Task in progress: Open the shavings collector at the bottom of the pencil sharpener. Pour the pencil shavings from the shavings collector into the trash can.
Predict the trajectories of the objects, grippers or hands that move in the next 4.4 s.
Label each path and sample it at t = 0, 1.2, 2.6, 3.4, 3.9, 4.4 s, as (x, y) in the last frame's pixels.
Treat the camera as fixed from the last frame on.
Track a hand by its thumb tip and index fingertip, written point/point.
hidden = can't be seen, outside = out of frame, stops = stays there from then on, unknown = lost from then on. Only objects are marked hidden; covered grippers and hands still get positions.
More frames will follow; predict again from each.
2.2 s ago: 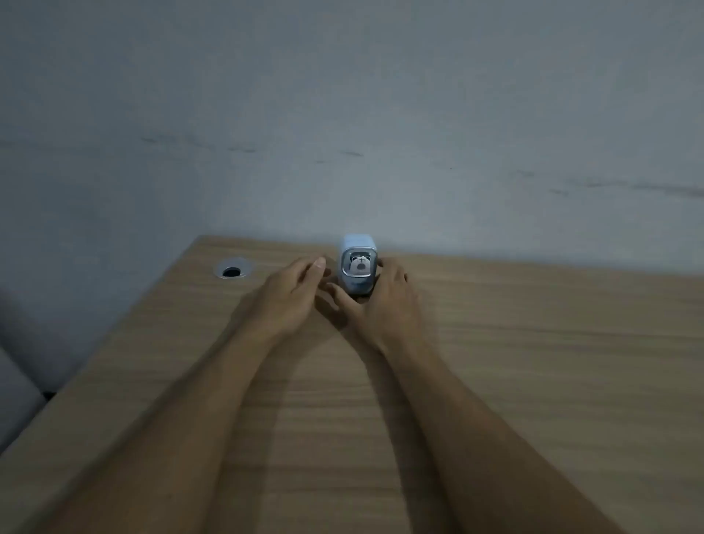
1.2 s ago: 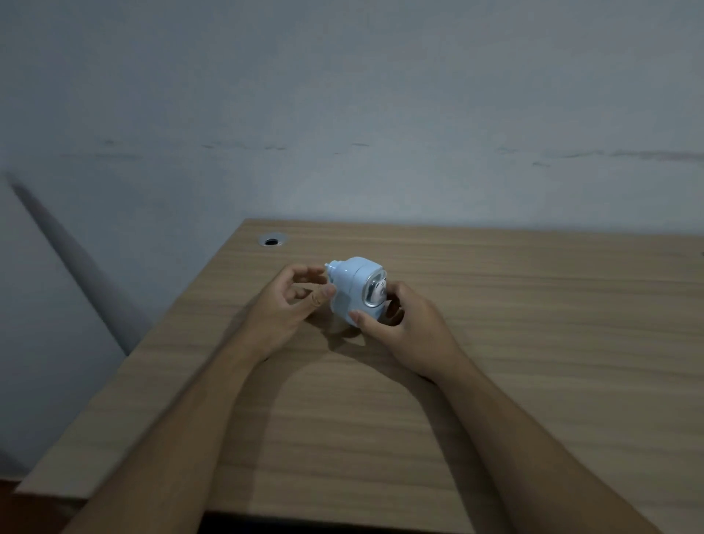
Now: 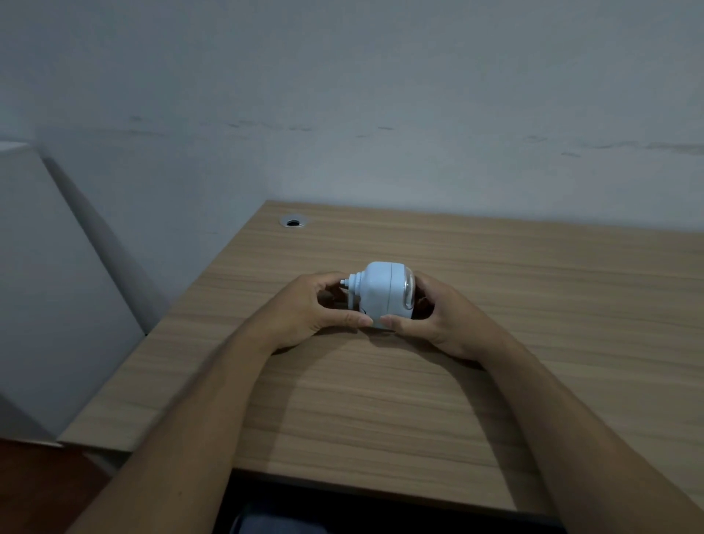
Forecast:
translucent blue shavings collector: hidden hidden (318, 314) (281, 287) (92, 300) outside
left hand: (366, 323)/(369, 285) (365, 327)/(368, 293) (303, 333)/(299, 297) (264, 305)/(261, 269) (60, 331)/(60, 279) outside
right hand: (384, 320)/(387, 281) (384, 321)/(385, 283) (389, 318)/(399, 281) (338, 257)/(349, 210) (111, 321)/(126, 270) outside

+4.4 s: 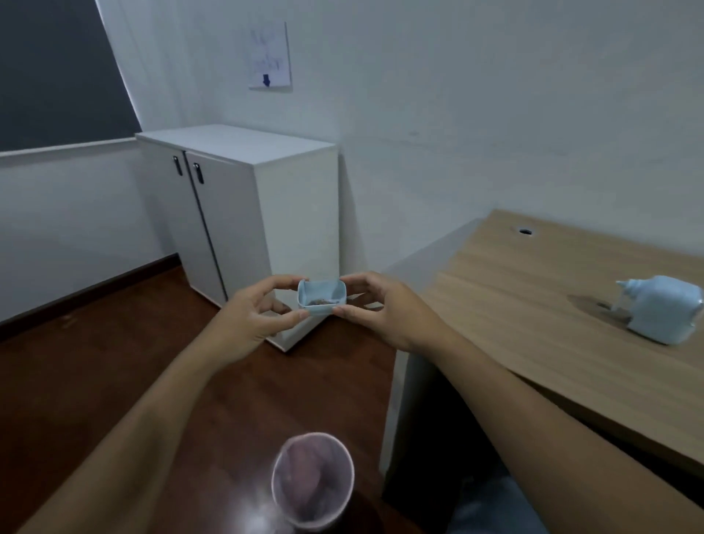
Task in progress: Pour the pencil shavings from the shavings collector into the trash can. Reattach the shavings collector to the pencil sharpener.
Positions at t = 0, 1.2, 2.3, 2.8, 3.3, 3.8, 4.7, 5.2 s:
light blue pencil sharpener: (663, 309) (663, 309) (663, 309) (663, 309) (663, 309) (663, 309) (656, 286) (641, 293)
translucent blue shavings collector: (321, 296) (314, 470) (316, 459) (309, 371) (374, 290) (542, 300) (595, 294) (593, 294)
left hand: (306, 314)/(307, 284) (302, 463)/(306, 489) (310, 472)/(309, 459) (298, 387)/(295, 363) (366, 302)/(362, 283) (521, 310)/(522, 291) (578, 301)/(574, 282) (580, 301)/(587, 280)
right hand: (336, 308)/(337, 283) (335, 457)/(327, 465) (332, 452)/(329, 452) (324, 387)/(322, 361) (424, 280)/(418, 261) (657, 292)/(681, 256) (657, 299)/(652, 282) (643, 312)/(644, 284)

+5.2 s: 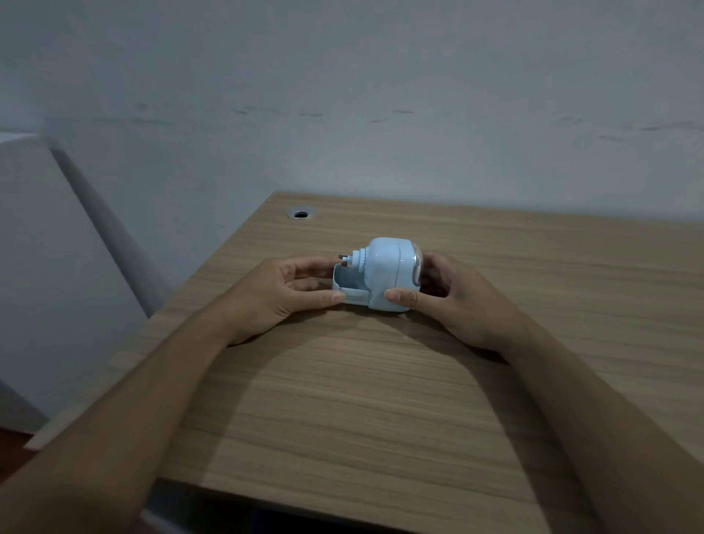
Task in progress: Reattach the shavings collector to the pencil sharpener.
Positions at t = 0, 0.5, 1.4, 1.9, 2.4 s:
light blue pencil sharpener: (391, 273) (381, 274) (392, 221) (405, 189) (402, 194)
left hand: (335, 301)/(344, 268) (352, 292)/(365, 280) (364, 257)/(391, 223) (382, 224)/(408, 192) (383, 222)/(398, 206)
right hand: (395, 297)/(397, 259) (376, 305)/(397, 269) (391, 237)/(401, 207) (402, 199)/(405, 184) (399, 206)/(404, 200)

